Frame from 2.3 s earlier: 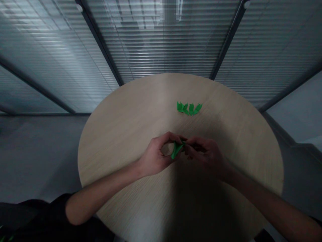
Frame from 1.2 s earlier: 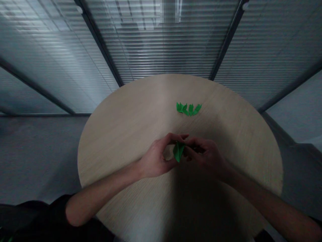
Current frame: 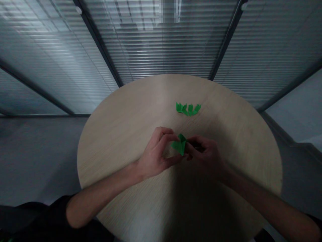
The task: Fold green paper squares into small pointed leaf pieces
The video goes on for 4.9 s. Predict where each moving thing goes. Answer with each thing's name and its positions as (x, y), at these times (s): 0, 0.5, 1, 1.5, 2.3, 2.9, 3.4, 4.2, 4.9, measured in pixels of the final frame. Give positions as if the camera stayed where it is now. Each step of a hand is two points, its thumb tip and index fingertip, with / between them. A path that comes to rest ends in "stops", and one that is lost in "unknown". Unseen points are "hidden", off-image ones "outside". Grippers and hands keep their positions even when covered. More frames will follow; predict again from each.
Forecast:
green folded paper piece: (180, 145) (178, 143) (181, 148) (183, 148) (185, 150) (186, 151) stops
left hand: (181, 153)/(179, 140) (176, 140)/(172, 137) (178, 143)/(173, 140) (176, 145)/(175, 136) (179, 143)/(178, 146) (179, 144)/(176, 152) (182, 145)/(178, 149) stops
right hand: (182, 144)/(181, 147) (184, 145)/(185, 134) (184, 147)/(184, 145) (185, 146)/(186, 147) (186, 146)/(187, 147) (182, 149)/(185, 151) (182, 148)/(185, 154) (185, 145)/(183, 153) (183, 145)/(180, 150)

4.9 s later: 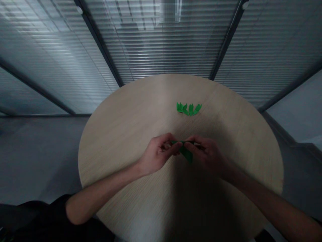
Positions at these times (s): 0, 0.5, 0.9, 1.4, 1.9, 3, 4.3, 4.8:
green folded paper piece: (186, 152) (186, 148) (184, 142) (185, 144) (184, 145) (186, 145) (185, 142) (187, 141)
left hand: (183, 144)/(178, 149) (181, 141)/(178, 149) (177, 136)/(177, 143) (178, 153)/(184, 139) (178, 151)/(184, 143) (177, 148)/(180, 140) (179, 145)/(179, 140) (177, 142)/(180, 142)
right hand: (183, 144)/(180, 149) (187, 141)/(186, 149) (185, 142)/(184, 144) (189, 136)/(182, 139) (188, 137)/(185, 131) (191, 137)/(185, 141) (187, 143)/(185, 142) (190, 145)/(186, 144)

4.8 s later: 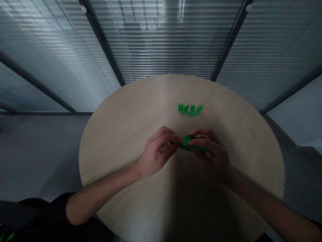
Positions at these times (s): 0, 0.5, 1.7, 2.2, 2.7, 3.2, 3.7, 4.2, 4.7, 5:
green folded paper piece: (188, 143) (189, 143) (193, 144) (194, 144) (195, 144) (196, 145) (197, 146) stops
left hand: (178, 144)/(181, 144) (181, 147)/(181, 145) (182, 151)/(178, 146) (182, 150)/(177, 149) (183, 151)/(180, 148) (183, 151)/(179, 148) (186, 149)/(189, 145) stops
right hand: (192, 147)/(188, 146) (191, 146)/(191, 146) (190, 146)/(192, 146) (191, 146)/(193, 147) (191, 145)/(194, 147) stops

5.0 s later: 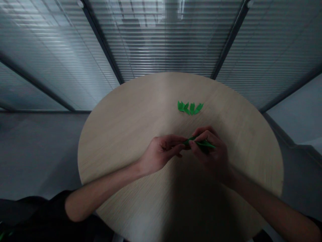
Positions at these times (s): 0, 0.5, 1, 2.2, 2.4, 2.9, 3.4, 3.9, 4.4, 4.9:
green folded paper piece: (198, 143) (197, 143) (197, 143) (193, 142) (193, 142) (193, 142) (192, 141) (192, 141) (190, 141) (188, 141)
left hand: (185, 147)/(189, 142) (184, 147)/(190, 143) (184, 147)/(190, 145) (185, 145)/(185, 142) (185, 144)/(184, 142) (184, 146)/(185, 145) (183, 145)/(183, 143) (182, 147)/(184, 145) (184, 147)/(182, 142) (183, 146)/(182, 141)

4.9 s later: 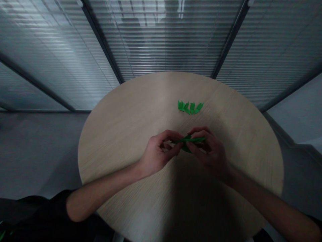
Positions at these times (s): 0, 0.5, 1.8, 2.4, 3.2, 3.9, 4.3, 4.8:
green folded paper piece: (188, 141) (187, 142) (184, 141) (184, 140) (181, 146) (176, 145) stops
left hand: (183, 146)/(182, 141) (185, 147)/(184, 141) (182, 144)/(182, 137) (183, 142)/(181, 136) (183, 151)/(188, 144) (180, 148)/(180, 140) (184, 153)/(183, 146) (184, 153)/(182, 141)
right hand: (188, 142)/(191, 145) (187, 144)/(191, 146) (186, 144)/(186, 144) (186, 144)/(187, 144) (189, 149)/(189, 148) (190, 144)/(189, 145) (189, 145)/(188, 146) (188, 146)/(189, 145)

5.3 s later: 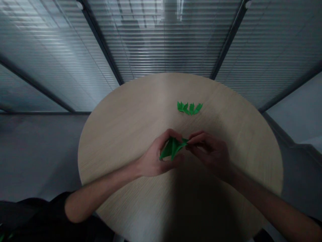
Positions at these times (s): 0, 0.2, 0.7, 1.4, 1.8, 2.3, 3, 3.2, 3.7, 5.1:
green folded paper piece: (173, 147) (173, 150) (170, 148) (169, 147) (167, 146) (168, 146) (167, 148) (166, 147) stops
left hand: (184, 159)/(181, 144) (182, 153)/(179, 146) (182, 150)/(177, 145) (181, 148)/(176, 145) (180, 147)/(175, 144) (182, 150)/(178, 145) (182, 149)/(175, 148) (182, 148)/(175, 146) stops

